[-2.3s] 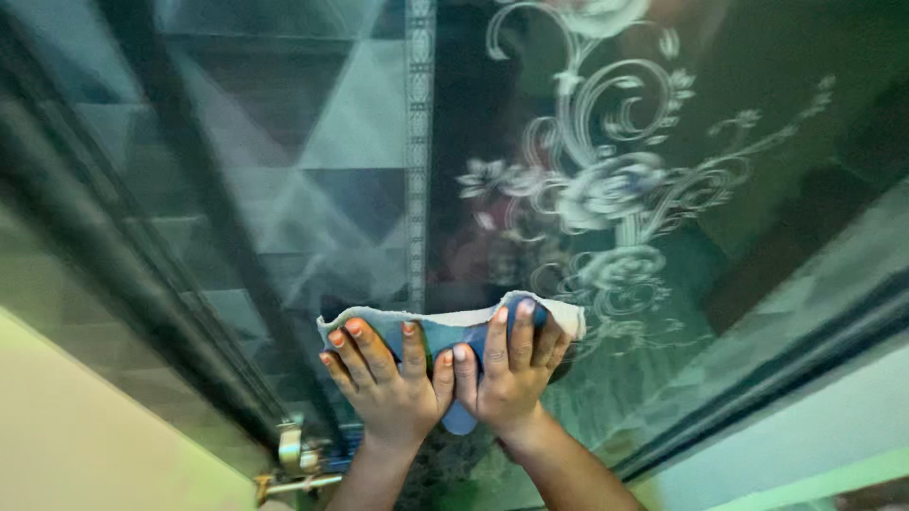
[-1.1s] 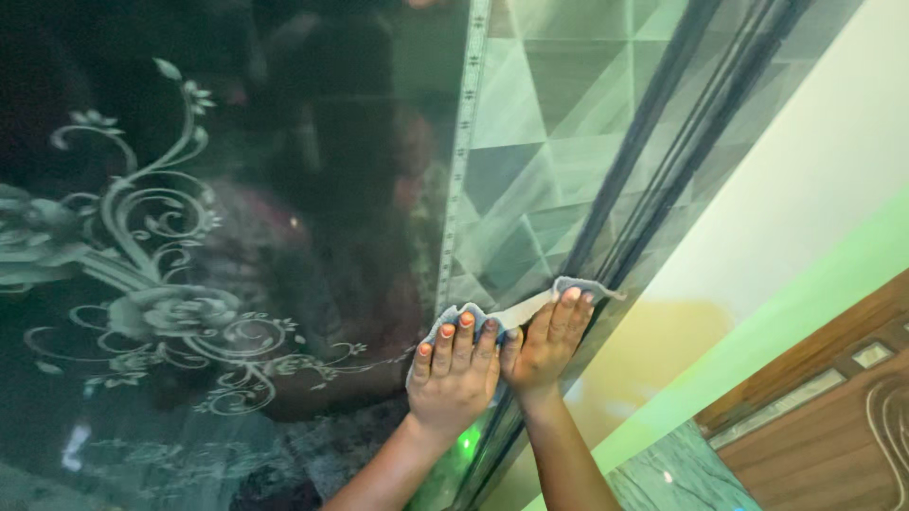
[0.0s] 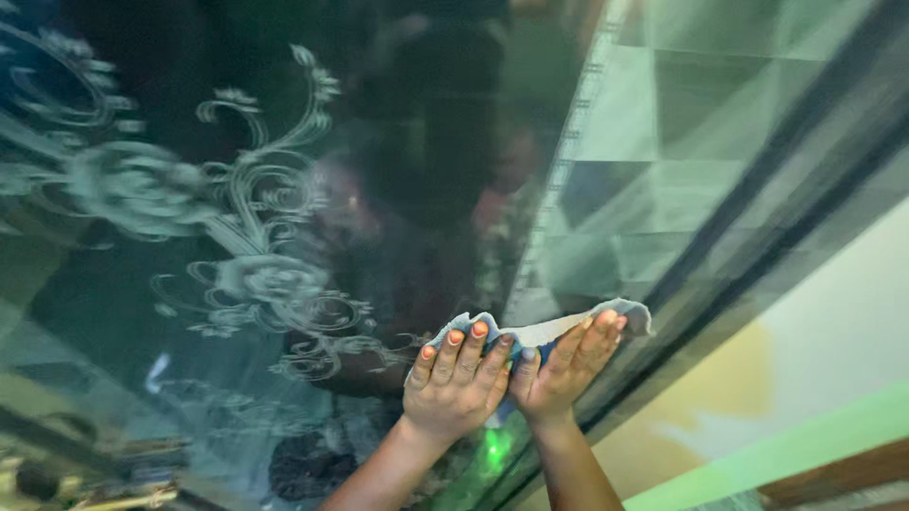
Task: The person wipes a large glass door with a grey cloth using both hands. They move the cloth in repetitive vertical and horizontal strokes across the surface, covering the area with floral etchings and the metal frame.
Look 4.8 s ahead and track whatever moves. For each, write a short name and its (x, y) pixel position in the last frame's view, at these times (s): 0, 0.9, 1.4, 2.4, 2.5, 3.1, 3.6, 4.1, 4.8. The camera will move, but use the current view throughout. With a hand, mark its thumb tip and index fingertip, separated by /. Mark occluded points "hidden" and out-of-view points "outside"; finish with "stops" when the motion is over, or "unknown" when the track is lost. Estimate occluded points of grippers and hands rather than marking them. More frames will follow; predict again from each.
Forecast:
blue-grey cloth: (523, 348) (493, 354) (512, 339) (490, 318) (490, 319) (517, 342) (550, 353) (565, 357) (547, 357)
left hand: (504, 361)/(506, 330) (475, 366)/(452, 334) (483, 362)/(476, 320) (490, 339)/(441, 293) (497, 342)/(441, 295) (515, 357)/(483, 313) (550, 369)/(536, 329) (559, 367)/(562, 325) (570, 388)/(622, 357)
right hand: (530, 347)/(586, 320) (496, 357)/(551, 323) (508, 343)/(552, 305) (495, 346)/(531, 291) (491, 348)/(538, 292) (518, 359)/(573, 316) (554, 373)/(611, 332) (584, 362)/(639, 346) (562, 402)/(570, 395)

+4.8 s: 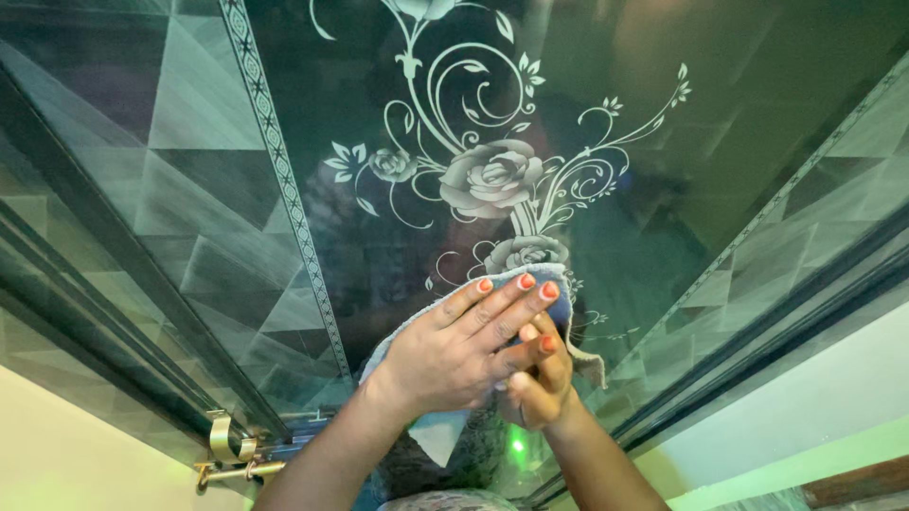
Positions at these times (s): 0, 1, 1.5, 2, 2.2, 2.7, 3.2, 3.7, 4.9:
blue-grey cloth: (490, 334) (487, 325) (492, 323) (486, 319) (473, 314) (441, 292) (393, 284) (407, 290) (389, 239)
left hand: (512, 360)/(554, 327) (474, 347)/(469, 304) (485, 343)/(478, 307) (481, 337)/(481, 299) (469, 334)/(470, 296) (434, 306)/(419, 262) (382, 293)/(345, 256) (387, 307)/(373, 274) (385, 248)/(347, 196)
right hand: (507, 375)/(512, 366) (504, 335)/(528, 305) (502, 334)/(536, 300) (499, 328)/(528, 292) (490, 328)/(519, 289) (455, 297)/(480, 258) (400, 295)/(423, 252) (422, 297)/(436, 258) (416, 252)/(434, 205)

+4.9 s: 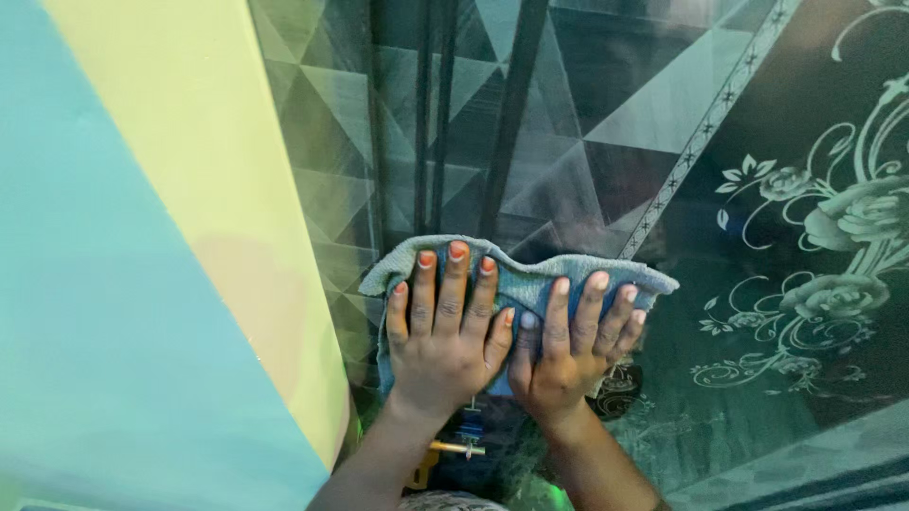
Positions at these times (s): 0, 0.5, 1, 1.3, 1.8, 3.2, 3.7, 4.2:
blue-grey cloth: (511, 305) (502, 321) (547, 363) (585, 372) (664, 363) (615, 311) (572, 289) (515, 269)
left hand: (504, 312)/(485, 258) (499, 334)/(476, 285) (541, 384)/(527, 339) (579, 393)/(575, 350) (651, 379)/(657, 340) (596, 332)/(602, 290) (563, 313)/(561, 260) (508, 291)/(491, 235)
right hand: (532, 322)/(564, 280) (517, 339)/(545, 302) (559, 386)/(602, 351) (602, 392)/(657, 359) (678, 368)/(741, 335) (627, 319)/(686, 282) (584, 304)/(646, 264) (525, 291)/(575, 247)

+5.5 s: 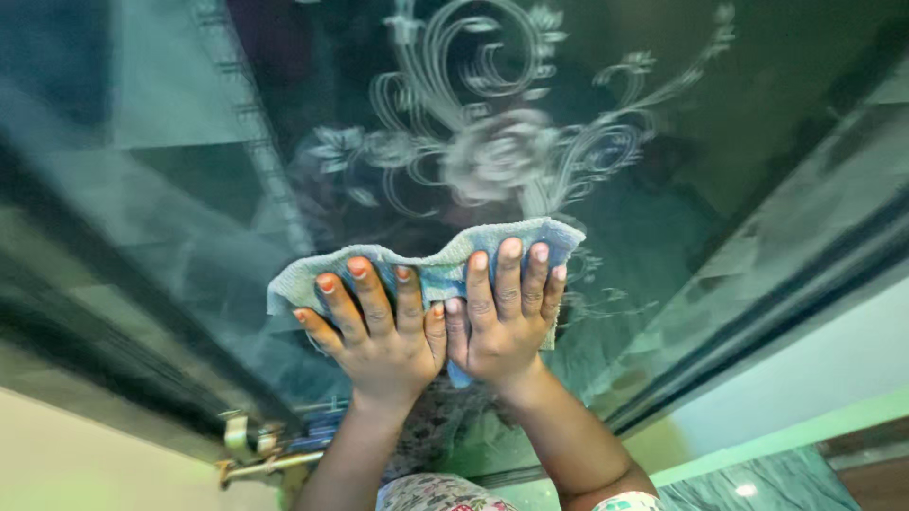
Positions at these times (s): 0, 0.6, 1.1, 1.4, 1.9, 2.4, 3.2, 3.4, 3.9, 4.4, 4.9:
blue-grey cloth: (433, 284) (516, 309) (532, 320) (530, 338) (481, 371) (403, 397) (443, 421) (466, 413) (518, 363) (541, 358) (543, 360)
left hand: (434, 307)/(401, 267) (513, 335)/(500, 298) (521, 347)/(524, 304) (511, 364)/(520, 321) (472, 394)/(458, 358) (411, 414)/(365, 392) (445, 442)/(423, 415) (467, 430)/(448, 405) (504, 380)/(504, 356) (523, 383)/(531, 349) (525, 385)/(532, 352)
right hand: (455, 299)/(480, 251) (523, 327)/(574, 284) (542, 329)/(590, 292) (533, 351)/(584, 309) (496, 383)/(533, 348) (425, 411)/(451, 375) (468, 432)/(491, 396) (490, 426)/(518, 391) (527, 373)/(562, 341) (543, 358)/(575, 329) (543, 360)/(583, 332)

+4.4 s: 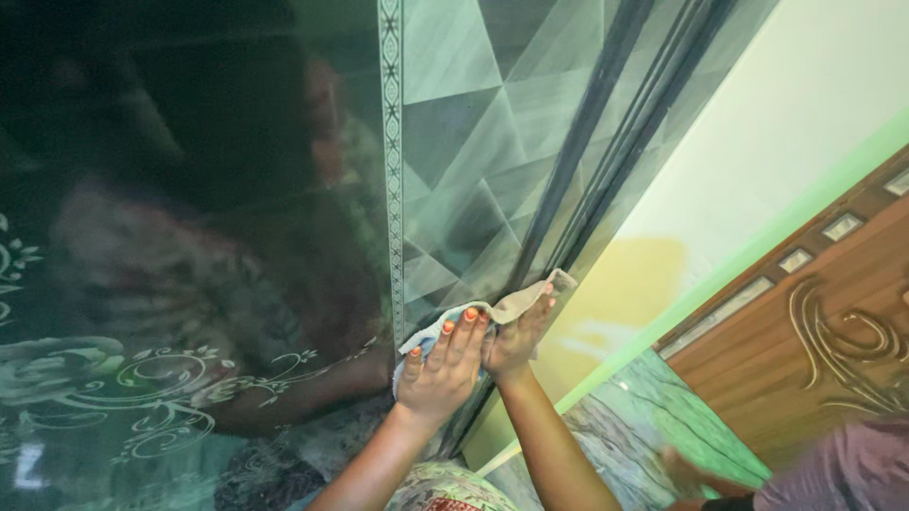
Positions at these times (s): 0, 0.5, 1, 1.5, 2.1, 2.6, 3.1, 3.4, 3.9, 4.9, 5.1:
blue-grey cloth: (486, 321) (489, 322) (488, 322) (482, 322) (460, 340) (392, 365) (305, 386) (310, 387) (314, 398) (412, 375) (427, 369)
left hand: (473, 345)/(481, 312) (475, 346)/(483, 314) (475, 349)/(483, 315) (469, 347)/(474, 315) (452, 362)/(452, 336) (390, 381)/(368, 360) (320, 397)/(262, 385) (320, 393)/(263, 384) (325, 404)/(257, 400) (410, 386)/(398, 372) (424, 385)/(413, 367)
right hand: (485, 322)/(513, 293) (486, 323)/(520, 295) (484, 325)/(513, 298) (478, 324)/(511, 293) (466, 350)/(506, 312) (408, 375)/(441, 339) (337, 394)/(352, 357) (337, 398)/(347, 357) (342, 407)/(345, 372) (429, 384)/(456, 350) (436, 375)/(475, 343)

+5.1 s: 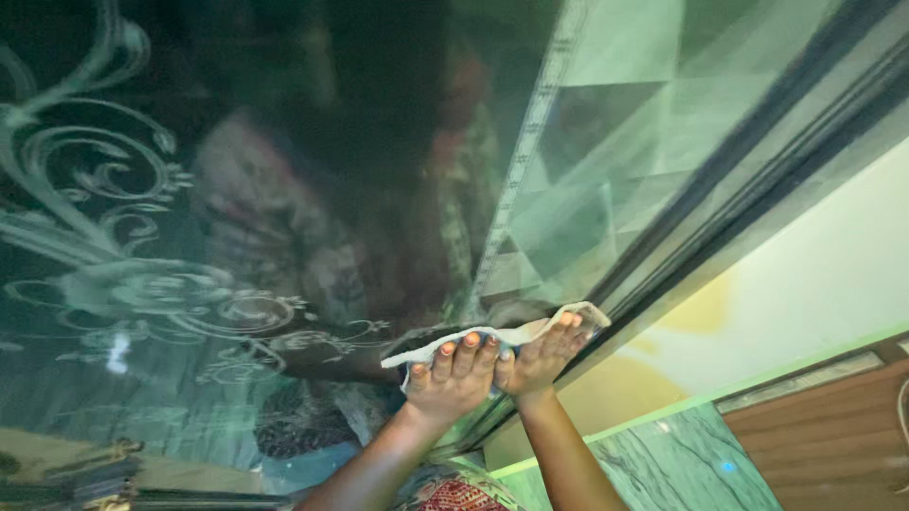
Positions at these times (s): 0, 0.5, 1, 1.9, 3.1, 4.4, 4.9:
blue-grey cloth: (500, 342) (501, 339) (474, 359) (367, 397) (447, 383) (497, 323) (496, 297)
left hand: (496, 357)/(490, 339) (482, 357)/(489, 328) (456, 375)/(461, 350) (376, 397)/(321, 395) (450, 379)/(431, 370) (491, 341)/(498, 323) (487, 316)/(498, 293)
right hand: (506, 349)/(553, 323) (496, 346)/(538, 324) (463, 374)/(494, 351) (387, 405)/(394, 376) (464, 390)/(472, 363) (498, 329)/(515, 304) (498, 309)/(516, 281)

